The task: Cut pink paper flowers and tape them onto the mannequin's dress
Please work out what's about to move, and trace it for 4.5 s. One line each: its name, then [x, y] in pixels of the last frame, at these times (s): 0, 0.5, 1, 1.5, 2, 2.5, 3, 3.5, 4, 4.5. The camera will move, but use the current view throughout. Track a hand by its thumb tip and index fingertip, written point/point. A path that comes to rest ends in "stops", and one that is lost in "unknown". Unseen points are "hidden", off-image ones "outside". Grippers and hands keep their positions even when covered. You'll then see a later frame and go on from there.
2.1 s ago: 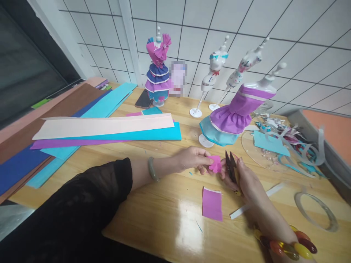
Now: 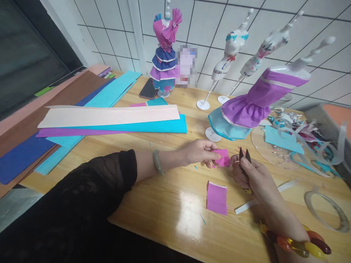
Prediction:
pink paper flower with backing piece: [222, 157] [224, 164] [224, 160] [225, 159] [226, 157] [223, 154] [223, 156] [225, 159] [229, 163] [226, 161]
black and yellow thread snips: [245, 161] [242, 162] [245, 159] [247, 159] [247, 159] [257, 158] [241, 161] [241, 160] [249, 163] [246, 163]
left hand: [224, 158]/[222, 158] [225, 168]/[223, 168] [224, 165]/[224, 166] [224, 163]/[225, 164] [230, 160]/[225, 164] [225, 159]/[218, 160] [215, 163]/[212, 161] [215, 164]/[215, 161] [229, 146]/[230, 162] [229, 168]/[224, 165]
right hand: [238, 158]/[233, 164] [226, 162]/[228, 165] [235, 156]/[242, 172] [232, 156]/[235, 165] [232, 155]/[235, 165] [241, 154]/[243, 162] [226, 159]/[228, 169] [226, 160]/[233, 170] [234, 165]/[237, 175] [228, 165]/[229, 167]

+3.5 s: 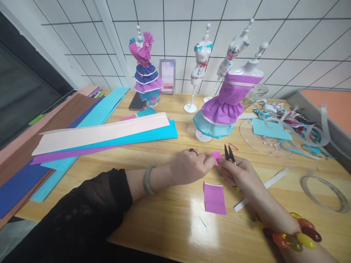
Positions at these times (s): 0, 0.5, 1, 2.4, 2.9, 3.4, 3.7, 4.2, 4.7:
pink paper flower with backing piece: [216, 158] [218, 161] [216, 160] [214, 163] [215, 166] [214, 157] [211, 151] [210, 151] [213, 154]
black and yellow thread snips: [230, 156] [237, 159] [234, 159] [230, 161] [229, 162] [231, 161] [226, 164] [224, 166] [224, 167]
left hand: [207, 164]/[208, 161] [214, 145]/[219, 160] [218, 166]/[215, 164] [218, 169]/[217, 170] [217, 171]/[218, 174] [218, 160]/[218, 164] [214, 152]/[217, 155] [215, 153]/[218, 156] [218, 155]/[219, 158]
right hand: [216, 158]/[224, 167] [223, 163]/[228, 172] [218, 164]/[220, 165] [216, 167]/[210, 166] [216, 168]/[212, 171] [232, 152]/[232, 174] [225, 155]/[218, 168] [223, 158]/[219, 174] [223, 158]/[218, 174]

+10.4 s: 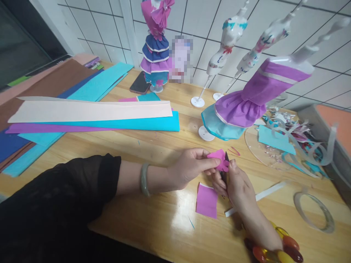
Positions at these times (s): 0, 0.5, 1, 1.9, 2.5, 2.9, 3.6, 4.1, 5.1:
left hand: [224, 161]/[221, 167] [226, 161]/[219, 166] [224, 161]/[219, 166] [222, 162]/[219, 164] [222, 162]/[216, 162] [220, 158]/[216, 160] [222, 160]/[216, 161] [221, 160]/[217, 160] [220, 155]/[215, 158]

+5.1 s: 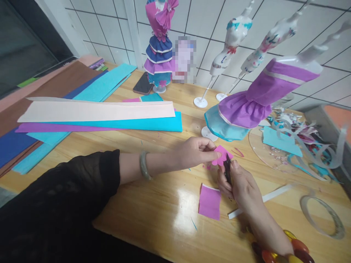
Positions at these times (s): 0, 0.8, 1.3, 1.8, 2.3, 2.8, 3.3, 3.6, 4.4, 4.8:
left hand: [223, 156]/[219, 159] [223, 153]/[220, 155] [224, 152]/[219, 155] [225, 159]/[222, 152] [223, 161]/[225, 152] [222, 161]/[225, 151] [222, 159]/[225, 147] [223, 159]/[226, 146] [222, 156]/[225, 144] [222, 155]/[223, 143]

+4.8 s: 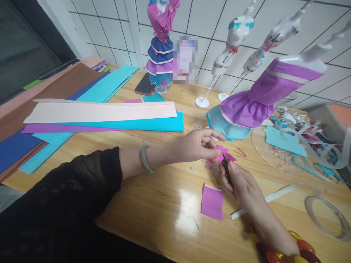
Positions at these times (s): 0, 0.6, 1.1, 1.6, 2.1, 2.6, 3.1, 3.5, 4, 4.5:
left hand: [225, 155]/[226, 143] [225, 142]/[226, 140] [227, 141]/[225, 140] [225, 149]/[225, 140] [223, 156]/[225, 143] [222, 159]/[225, 144] [225, 161]/[226, 149] [223, 158]/[225, 157] [222, 159]/[226, 152] [222, 161]/[221, 152]

